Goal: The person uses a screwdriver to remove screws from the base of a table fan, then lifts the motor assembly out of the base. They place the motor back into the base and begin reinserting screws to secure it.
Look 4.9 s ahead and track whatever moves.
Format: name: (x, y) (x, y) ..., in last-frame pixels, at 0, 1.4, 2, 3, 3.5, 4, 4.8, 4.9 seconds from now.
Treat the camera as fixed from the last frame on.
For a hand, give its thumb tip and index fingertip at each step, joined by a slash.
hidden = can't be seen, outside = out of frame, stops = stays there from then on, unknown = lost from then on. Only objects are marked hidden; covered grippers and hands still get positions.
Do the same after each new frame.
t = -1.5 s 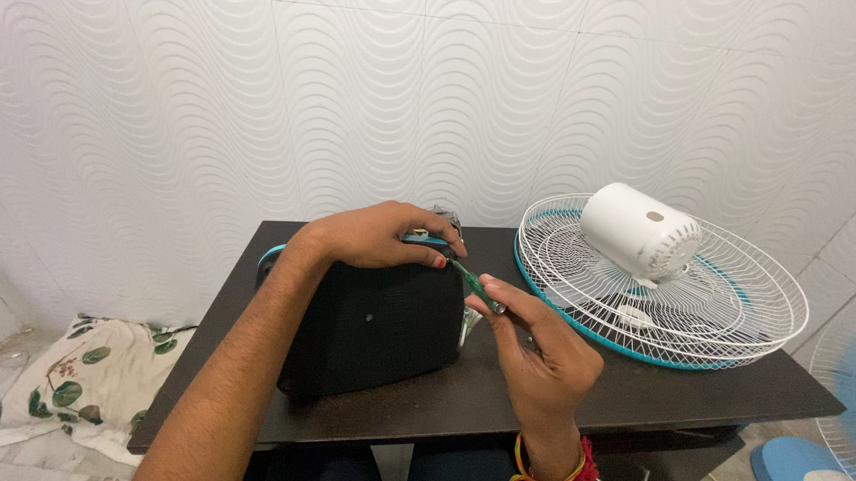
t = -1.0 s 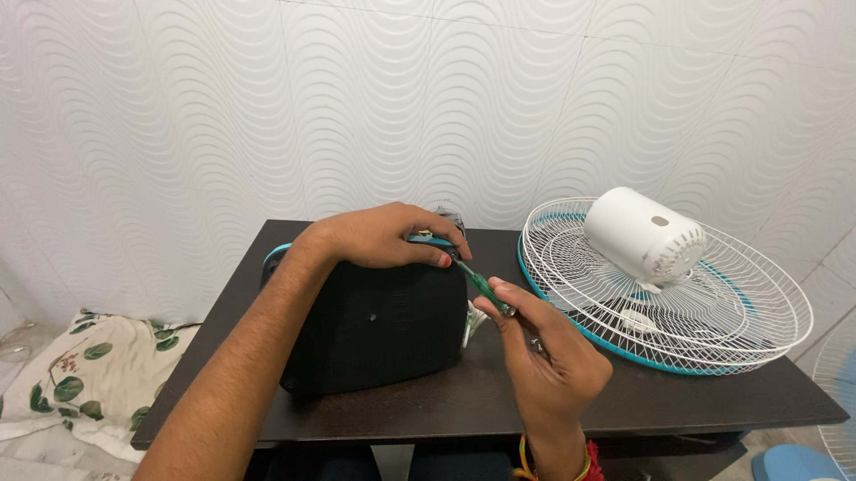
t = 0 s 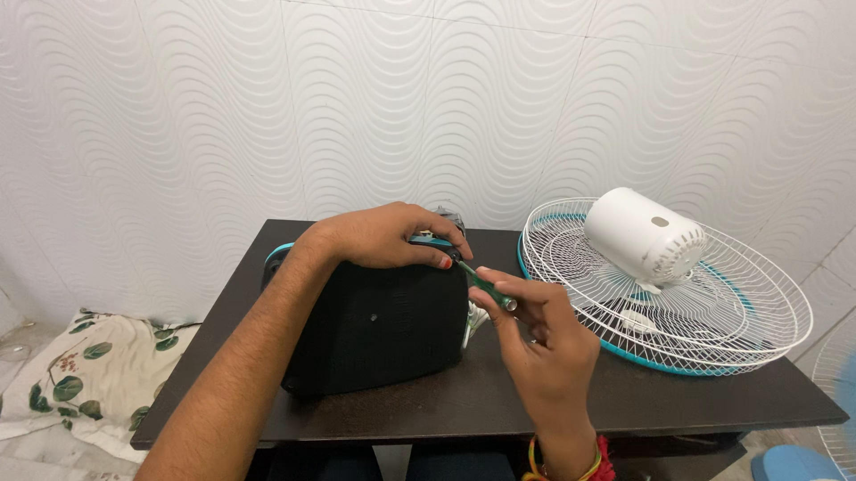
right hand: (483, 297)/(499, 278) (466, 292)/(491, 279) (470, 293)/(487, 272) (471, 291)/(488, 274) (472, 285)/(493, 269) (477, 290)/(482, 272) stops

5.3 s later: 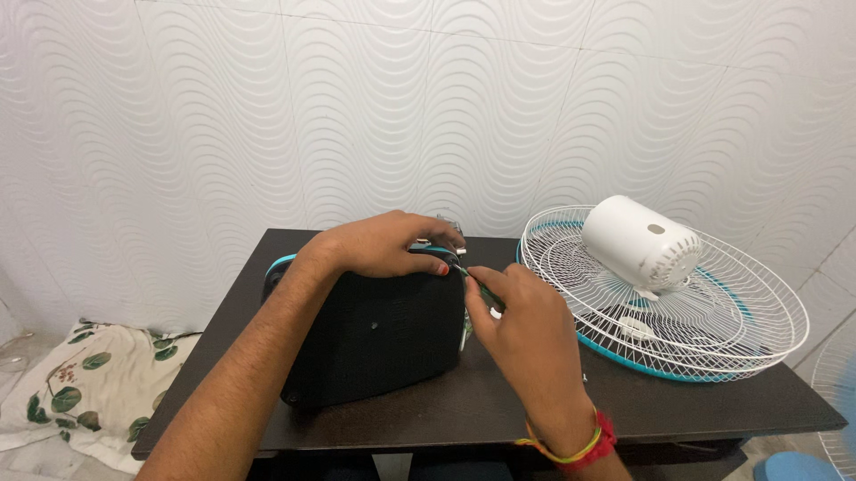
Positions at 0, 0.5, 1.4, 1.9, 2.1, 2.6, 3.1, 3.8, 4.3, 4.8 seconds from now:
left hand: (447, 272)/(460, 246) (444, 275)/(452, 252) (447, 288)/(455, 248) stops
right hand: (469, 287)/(477, 276) (468, 274)/(472, 274) (468, 278)/(472, 268) (471, 285)/(474, 271) (468, 281)/(471, 271) (465, 278)/(472, 278) (466, 267)/(472, 278) (471, 284)/(477, 271) stops

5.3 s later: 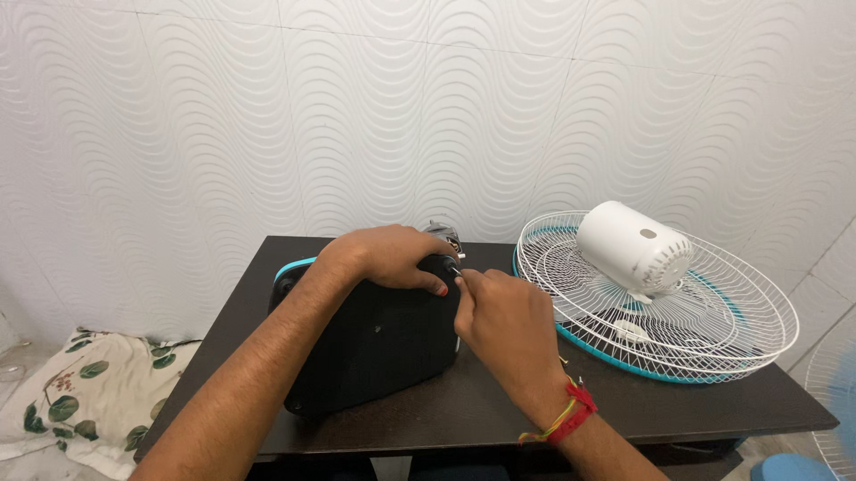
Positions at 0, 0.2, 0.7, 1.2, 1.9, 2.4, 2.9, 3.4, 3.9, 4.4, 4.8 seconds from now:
black fan base: (377, 329) (376, 329) (373, 329) (374, 330) (373, 328) (374, 328) (375, 329) (373, 328) (373, 328) (359, 327) (353, 318)
green screwdriver: (468, 283) (467, 280) (472, 278) (479, 280) (488, 292) (485, 291) (470, 281) (478, 284) (480, 285) (528, 314) (541, 329)
left hand: (443, 294)/(448, 258) (443, 294)/(449, 256) (441, 297)/(449, 259) (443, 295)/(448, 257) (449, 277)/(451, 256) (450, 281)/(453, 262) (448, 286)/(449, 253) (445, 297)/(441, 261) (446, 293)/(445, 261) (429, 267)/(433, 252) (389, 228)/(397, 220)
right hand: (463, 281)/(469, 292) (462, 276)/(468, 290) (468, 270)/(466, 291) (467, 275)/(466, 288) (465, 286)/(467, 284) (469, 283)/(471, 273) (462, 280)/(471, 285) (461, 273)/(463, 278) (458, 276)/(457, 289) (513, 309)/(508, 309) (537, 330)/(528, 336)

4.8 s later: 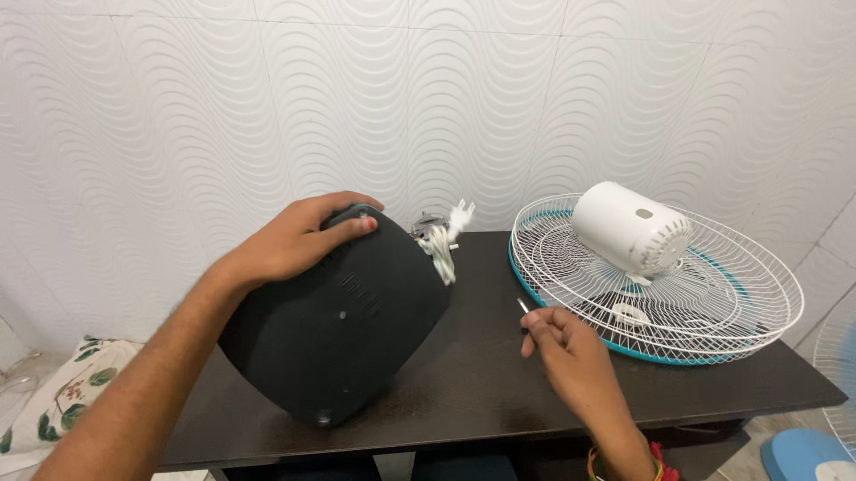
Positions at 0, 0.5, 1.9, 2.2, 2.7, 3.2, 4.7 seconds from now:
black fan base: (341, 315) (355, 321) (378, 321) stops
green screwdriver: (535, 319) (535, 325) (598, 367) (590, 366) (596, 362) (594, 360) (573, 351)
small black rubber foot: hidden hidden hidden hidden (526, 307) (530, 327) (539, 336)
left hand: (371, 223)/(381, 214) (290, 241)/(307, 226) (512, 348)/(517, 327) (524, 340)/(524, 324) (526, 317)/(523, 307) (518, 328)/(542, 328) (528, 331)/(551, 345)
right hand: (530, 321)/(522, 326) (530, 325)/(524, 332) (568, 374)/(582, 365) (563, 366)/(577, 364) (576, 360)/(583, 359) (564, 353)/(564, 335) (547, 350)/(545, 318)

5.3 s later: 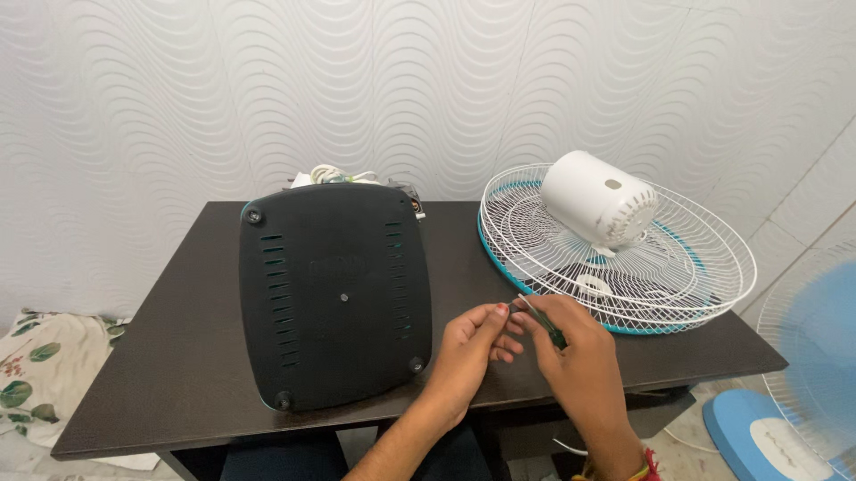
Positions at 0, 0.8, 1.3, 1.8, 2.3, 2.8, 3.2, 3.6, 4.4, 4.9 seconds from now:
green screwdriver: (547, 325) (556, 325) (564, 321) (544, 318) (501, 279) (430, 203) (430, 198) (442, 199) stops
small black rubber foot: (511, 309) (523, 321) (524, 321) (523, 332) (474, 251) (410, 206) (405, 207) (403, 207) (405, 204) (405, 211)
left hand: (502, 306)/(524, 321) (513, 322)/(523, 324) (516, 322)/(524, 320) (517, 332)/(524, 318) (398, 211)/(387, 181) (387, 252)/(374, 203) (387, 251)/(375, 204) (390, 252)/(375, 203) (389, 247)/(374, 201) (400, 228)/(414, 203)
right hand: (526, 318)/(526, 295) (536, 319)/(526, 331) (536, 317)/(529, 328) (532, 320)/(528, 348) (483, 244)/(496, 282) (417, 199)/(434, 232) (411, 200)/(418, 228) (406, 207)/(411, 213) stops

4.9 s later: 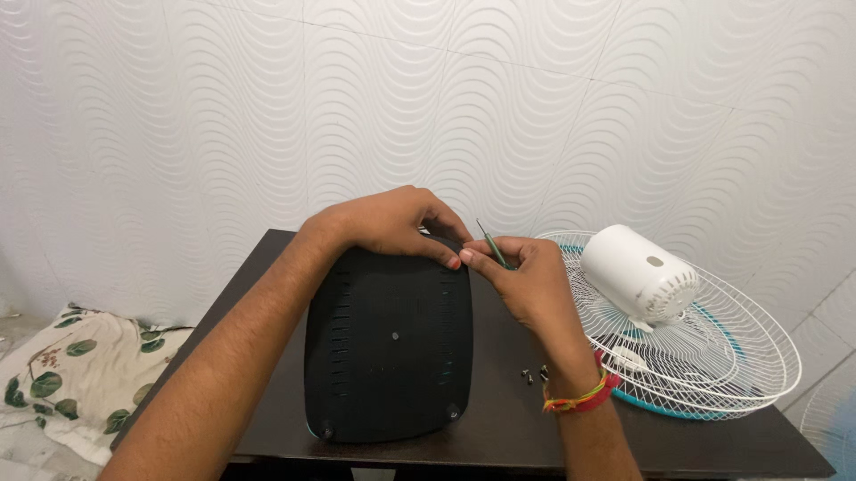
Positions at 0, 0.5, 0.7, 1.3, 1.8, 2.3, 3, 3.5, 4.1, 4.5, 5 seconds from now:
green screwdriver: (496, 250) (520, 252) (529, 240) (514, 253) (526, 252) (522, 266) (519, 265) (509, 265) (511, 262) (508, 262) (505, 265)
right hand: (463, 253)/(467, 251) (490, 236)/(520, 225) (522, 253)/(528, 229) (518, 273)/(526, 247) (539, 267)/(567, 247) (532, 278)/(558, 261) (530, 277)/(558, 264) (516, 280)/(539, 261) (530, 275)/(553, 264) (531, 277)/(545, 256) (517, 283)/(536, 261)

